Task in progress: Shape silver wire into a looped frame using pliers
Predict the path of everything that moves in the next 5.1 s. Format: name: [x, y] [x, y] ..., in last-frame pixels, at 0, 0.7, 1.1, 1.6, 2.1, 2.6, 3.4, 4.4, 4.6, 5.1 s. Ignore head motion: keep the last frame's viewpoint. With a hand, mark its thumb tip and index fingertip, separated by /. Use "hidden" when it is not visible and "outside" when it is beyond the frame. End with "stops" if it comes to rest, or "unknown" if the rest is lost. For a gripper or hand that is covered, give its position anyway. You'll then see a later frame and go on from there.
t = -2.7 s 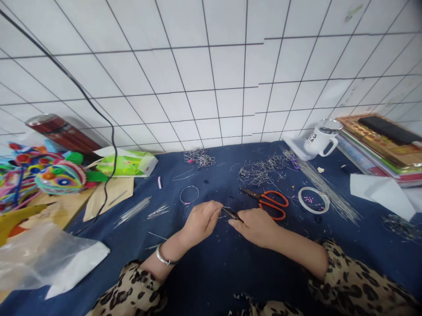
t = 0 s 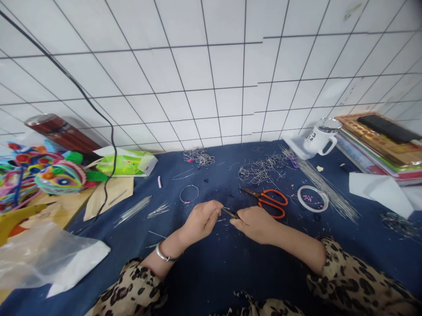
yellow-handled pliers: [235, 216] [240, 218] [242, 205] [263, 195] stops
looped silver wire frame: [222, 216] [219, 220] [211, 217] [212, 231] [216, 224] [216, 222] [217, 223] [220, 200] [220, 198] [222, 196]
left hand: [218, 212]/[222, 212] [215, 204]/[219, 205] [212, 201]/[213, 204] [215, 207]/[218, 212] [216, 213]/[221, 206] [216, 206]/[217, 210] [217, 206]/[217, 212] [202, 195]/[200, 196] [211, 199]/[211, 203] [213, 201]/[216, 203]
right hand: [233, 220]/[242, 225] [236, 225]/[247, 224] [237, 212]/[239, 206] [220, 215]/[219, 214] [224, 206]/[227, 208] [225, 208]/[227, 210] [228, 205]/[232, 209] [230, 199]/[232, 203] stops

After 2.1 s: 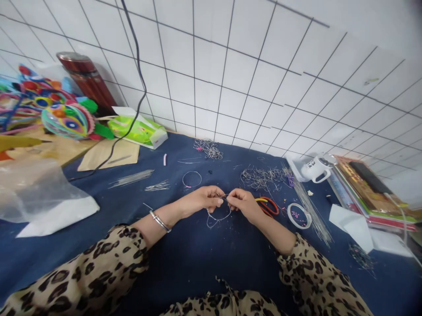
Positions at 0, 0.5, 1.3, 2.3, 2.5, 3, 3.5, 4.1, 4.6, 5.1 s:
looped silver wire frame: [218, 212] [218, 210] [219, 211] [225, 192] [227, 190] [229, 189] [229, 188] stops
left hand: [223, 201]/[226, 197] [223, 196]/[221, 200] [223, 196]/[220, 202] [213, 182]/[210, 183] [220, 188]/[217, 192] [221, 190]/[221, 194] [220, 190]/[219, 194] [221, 190]/[221, 193] [223, 193]/[222, 195] [228, 201]/[227, 199]
right hand: [229, 198]/[230, 201] [229, 200]/[229, 202] [232, 198]/[233, 203] [236, 194]/[235, 197] [238, 192]/[236, 196] [239, 192]/[238, 196] [230, 202]/[229, 200] [234, 198]/[234, 199] [238, 196]/[237, 198] [243, 190]/[240, 194]

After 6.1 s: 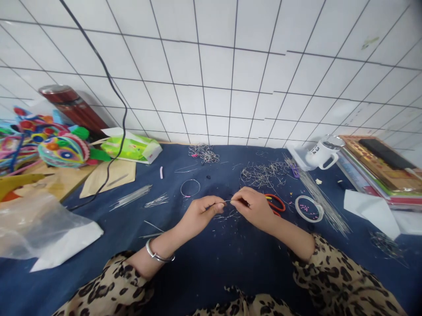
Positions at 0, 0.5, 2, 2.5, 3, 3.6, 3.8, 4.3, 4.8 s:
yellow-handled pliers: [268, 199] [268, 199] [247, 226] [248, 265] stops
orange-handled scissors: [274, 205] [274, 205] [274, 205] [257, 210] [254, 220] [218, 251] [219, 246] [228, 238] [226, 241]
looped silver wire frame: [226, 212] [225, 211] [219, 209] [219, 213] [220, 212] [219, 205] [221, 206] [225, 208] [224, 217]
left hand: [223, 206]/[227, 207] [219, 199]/[225, 202] [213, 198]/[219, 196] [215, 199]/[220, 200] [215, 200]/[221, 200] [212, 200]/[217, 198] [215, 203]/[220, 202] [220, 209]/[225, 206] [225, 218]/[225, 223]
right hand: [235, 202]/[233, 204] [233, 205]/[233, 209] [262, 219]/[265, 219] [271, 211]/[260, 199] [254, 215]/[251, 207] [239, 220]/[232, 230] [238, 216]/[230, 225] [235, 222]/[231, 227] [233, 228]/[232, 233]

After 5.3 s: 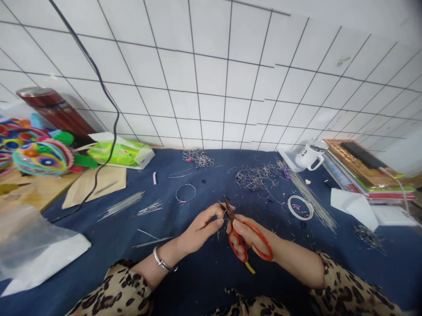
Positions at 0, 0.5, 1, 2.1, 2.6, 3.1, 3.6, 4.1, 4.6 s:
yellow-handled pliers: [249, 266] [249, 266] [249, 266] [249, 266] [249, 266] [249, 266] [249, 266] [249, 266] [242, 237]
orange-handled scissors: [239, 228] [238, 230] [236, 228] [237, 229] [239, 229] [238, 228] [257, 208] [256, 205] [262, 206]
left hand: [224, 219]/[223, 225] [224, 219]/[223, 226] [224, 217]/[225, 224] [224, 212]/[225, 219] [225, 212]/[225, 220] [225, 214]/[226, 221] [222, 210]/[223, 216] [218, 207]/[219, 212] [215, 203]/[215, 208]
right hand: [236, 222]/[230, 231] [230, 233]/[233, 231] [228, 231]/[232, 231] [230, 226]/[226, 230] [229, 224]/[226, 223] [228, 224]/[226, 225] [250, 212]/[252, 203] [254, 214]/[253, 212] [242, 226]/[243, 222]

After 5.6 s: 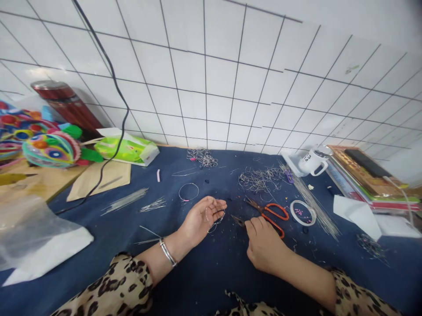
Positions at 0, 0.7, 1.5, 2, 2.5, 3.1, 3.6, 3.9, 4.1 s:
looped silver wire frame: [215, 222] [217, 221] [214, 229] [214, 234] [213, 235] [214, 236] [217, 235] [221, 242] [221, 241]
left hand: [214, 200]/[215, 204] [218, 203]/[217, 210] [221, 210]/[221, 217] [223, 215]/[223, 222] stops
right hand: [250, 243]/[245, 224] [244, 222]/[244, 215] [247, 221]/[245, 238] [244, 224]/[243, 240] [244, 227]/[243, 242] [244, 226]/[243, 244] [242, 224]/[241, 237] [241, 228]/[241, 231] [242, 229]/[240, 228]

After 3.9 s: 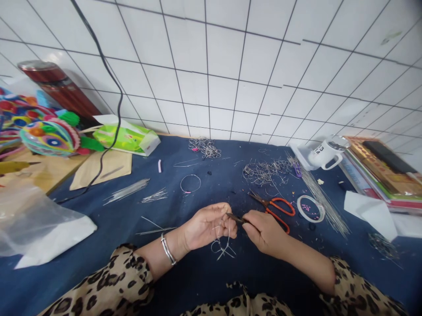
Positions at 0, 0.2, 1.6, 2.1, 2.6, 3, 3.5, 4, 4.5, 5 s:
yellow-handled pliers: [241, 221] [242, 221] [246, 217] [245, 221] [247, 219] [247, 218] [246, 218] [249, 216] stops
looped silver wire frame: [223, 241] [223, 239] [224, 235] [218, 232] [218, 234] [219, 234] [217, 236] [216, 236] [220, 240] [228, 234]
left hand: [227, 209]/[225, 219] [227, 211]/[225, 220] [228, 210]/[224, 219] [224, 205]/[219, 216] [225, 206]/[221, 217] [226, 206]/[222, 217] [226, 206]/[222, 217] [228, 207]/[229, 216] [229, 209]/[235, 215] [229, 207]/[237, 203]
right hand: [245, 226]/[244, 228] [246, 227]/[243, 224] [250, 224]/[248, 218] [251, 225]/[248, 232] [250, 224]/[251, 212] [251, 225]/[248, 214] [253, 222]/[248, 213] [258, 218]/[251, 211] [259, 219]/[252, 212] [260, 216]/[255, 209]

